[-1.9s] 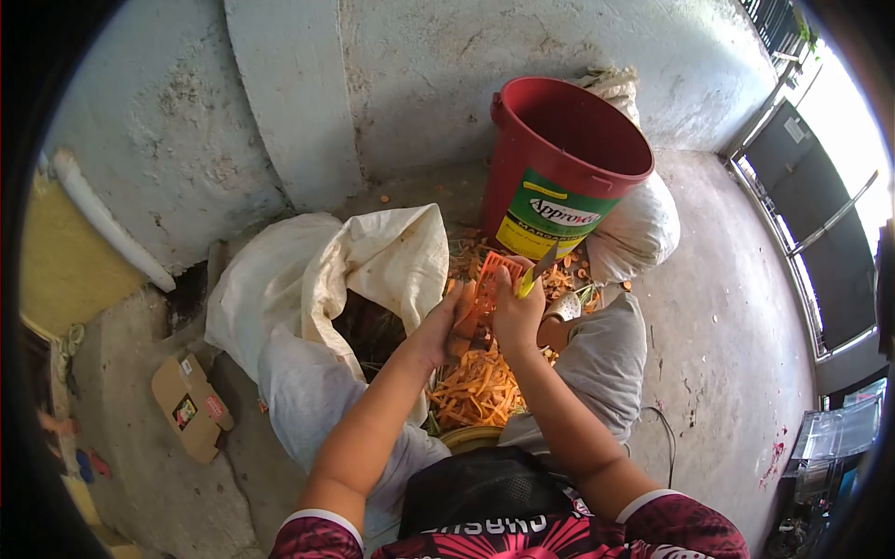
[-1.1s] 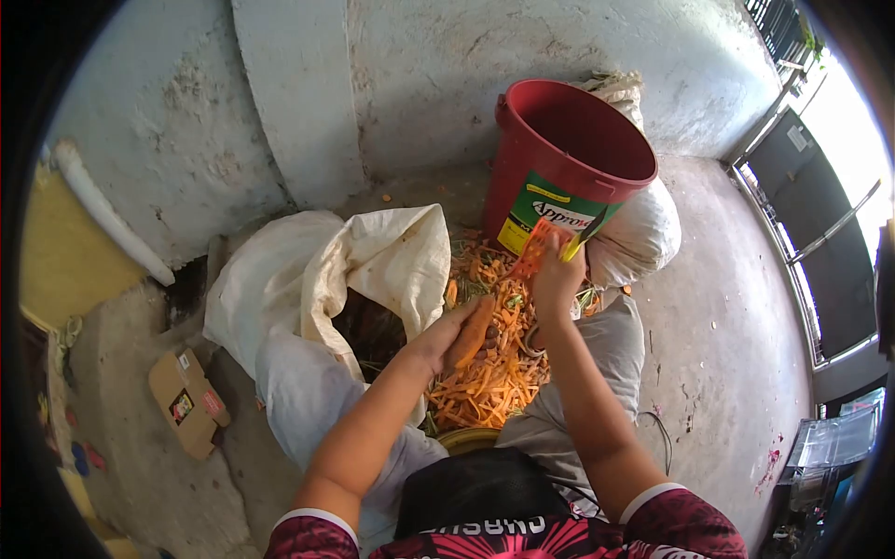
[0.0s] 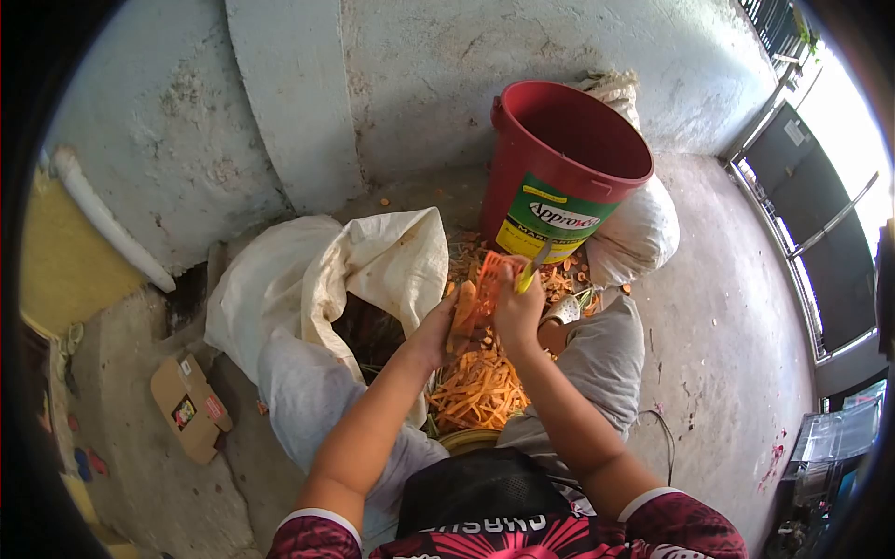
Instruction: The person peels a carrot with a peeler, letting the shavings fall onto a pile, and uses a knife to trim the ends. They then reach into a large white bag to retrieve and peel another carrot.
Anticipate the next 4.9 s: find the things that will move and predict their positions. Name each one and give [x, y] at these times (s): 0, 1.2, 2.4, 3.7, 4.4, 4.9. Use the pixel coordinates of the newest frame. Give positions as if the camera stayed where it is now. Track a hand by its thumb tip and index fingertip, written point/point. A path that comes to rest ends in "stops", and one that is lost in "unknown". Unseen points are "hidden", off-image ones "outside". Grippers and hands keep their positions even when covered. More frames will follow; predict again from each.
small peeled carrot: [461, 316] [474, 334] [473, 334] [463, 320] [464, 318] [465, 304]
orange plastic peeler: [488, 284] [496, 285] [490, 296] [520, 292] [520, 292] [501, 358]
yellow-handled knife: [531, 270] [534, 274] [531, 286] [554, 285] [561, 283] [499, 319]
left hand: [458, 289]/[482, 304] [472, 304]/[491, 320] [464, 300]/[490, 308] [458, 297]/[471, 306] [468, 294]/[481, 305] [474, 312]/[465, 294]
right hand: [507, 264]/[508, 263] [518, 264]/[527, 259] [500, 287]/[511, 269] [537, 276]/[545, 266] [538, 276]/[537, 271] [492, 328]/[497, 325]

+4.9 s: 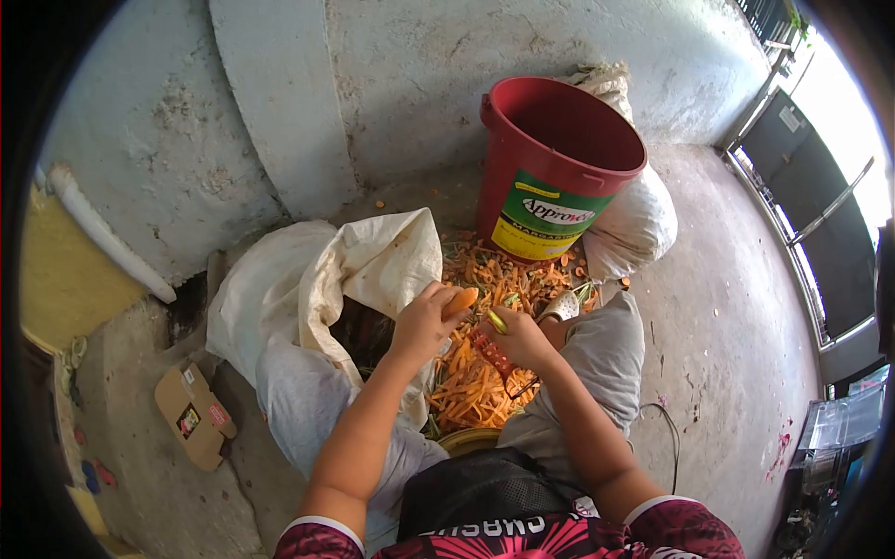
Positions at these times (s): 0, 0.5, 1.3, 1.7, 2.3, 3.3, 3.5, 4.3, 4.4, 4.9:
small peeled carrot: [456, 303] [462, 308] [466, 319] [461, 325] [455, 314] [527, 213] [578, 108] hidden hidden hidden
orange plastic peeler: [495, 356] [486, 357] [487, 352] [489, 354] [479, 362] [552, 239] [587, 153] [483, 260] [479, 256] [474, 249]
yellow-handled knife: [492, 317] [487, 320] [506, 295] [502, 305] [485, 325] [564, 193] [608, 109] [473, 243] stops
left hand: [465, 311]/[456, 293] [469, 319]/[464, 301] [465, 329]/[461, 307] [456, 338]/[445, 327] [452, 328]/[444, 319] [436, 369]/[424, 351] [428, 376]/[415, 367] [381, 315]/[373, 309] [382, 309]/[375, 303] [373, 305]/[366, 301]
right hand: [485, 326]/[490, 324] [478, 326]/[482, 327] [484, 304]/[474, 306] [485, 315]/[481, 314] [472, 334]/[473, 331] [544, 201]/[537, 207] [587, 120]/[579, 126] [477, 247]/[471, 242] [477, 245]/[470, 239] [475, 242]/[467, 234]

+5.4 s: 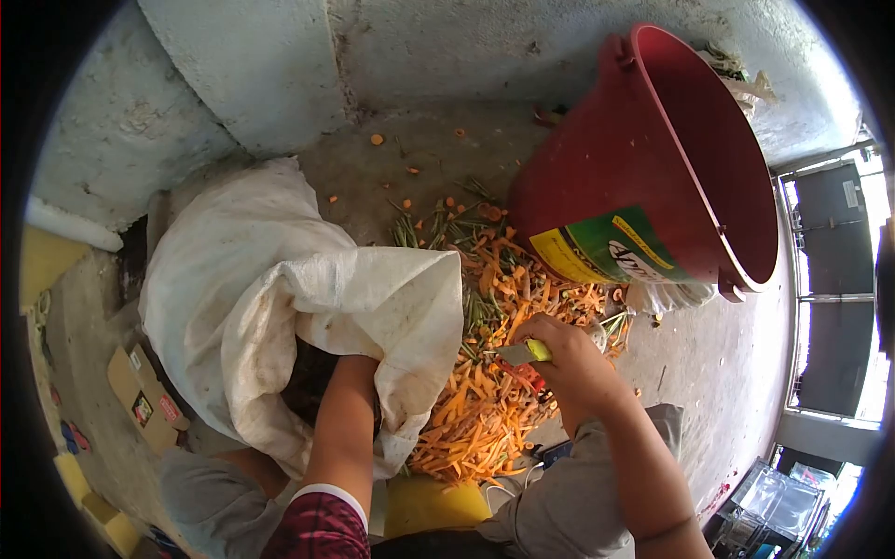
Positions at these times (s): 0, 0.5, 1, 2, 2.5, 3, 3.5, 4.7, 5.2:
orange plastic peeler: [524, 375] [524, 368] [540, 404] [502, 540] hidden hidden hidden hidden hidden
yellow-handled knife: [529, 351] [529, 339] [544, 369] [471, 528] [474, 512] [471, 485] [457, 483] [464, 471] [458, 477]
long unpeeled carrot: hidden hidden [329, 454] [438, 533] [461, 530] [464, 497] [448, 488] [423, 476] [438, 473]
left hand: [397, 311]/[387, 298] [355, 340]/[340, 325] [343, 492]/[312, 483] [470, 553]/[462, 529] [491, 550]/[478, 530] [487, 519]/[471, 500] [473, 509]/[466, 498] [459, 492]/[443, 478] [452, 496]/[452, 479]
right hand: [530, 361]/[521, 336] [534, 353]/[525, 331] [538, 384]/[542, 366] [486, 535]/[490, 522] [497, 519]/[499, 507] [489, 495]/[495, 486] [474, 487]/[480, 476] [486, 474]/[490, 474] [480, 479]/[484, 475]

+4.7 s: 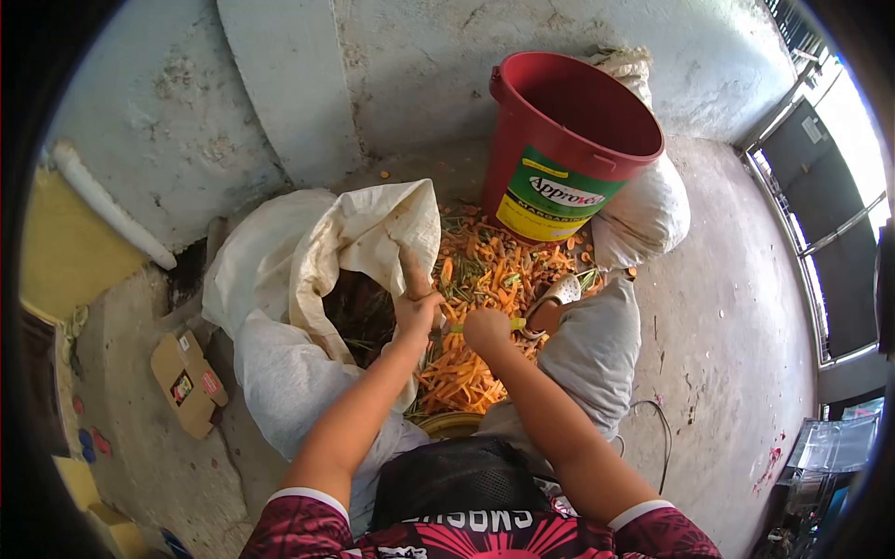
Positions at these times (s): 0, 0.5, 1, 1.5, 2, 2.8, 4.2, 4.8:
long unpeeled carrot: [417, 284] [425, 278] [409, 275] [408, 285] [417, 275] [410, 273] [384, 265] [384, 272]
left hand: [441, 295]/[431, 293] [437, 299]/[437, 292] [426, 298]/[429, 287] [433, 299]/[427, 299] [433, 299]/[433, 289] [420, 303]/[429, 290] [395, 257]/[396, 265] [393, 256]/[395, 266]

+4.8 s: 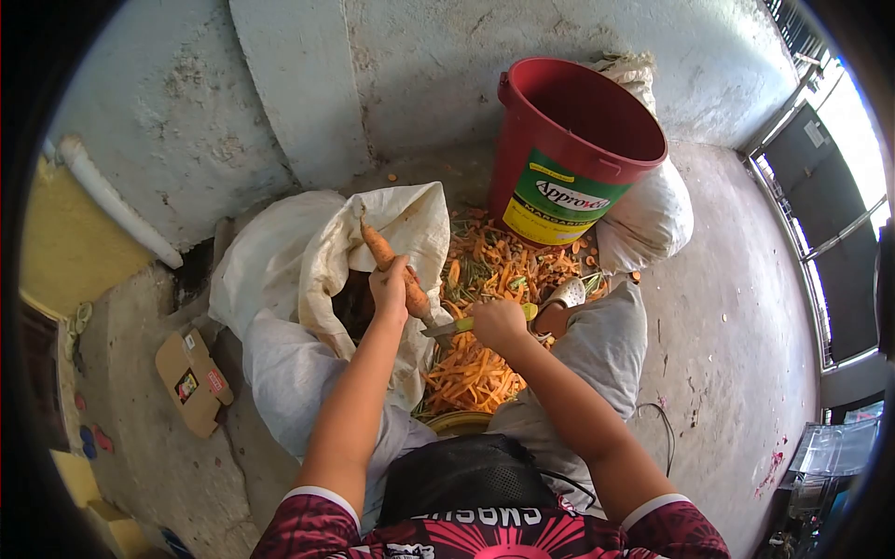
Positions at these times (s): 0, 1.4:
long unpeeled carrot: [396, 271] [416, 271]
left hand: [405, 255]/[406, 266] [429, 261]/[429, 270]

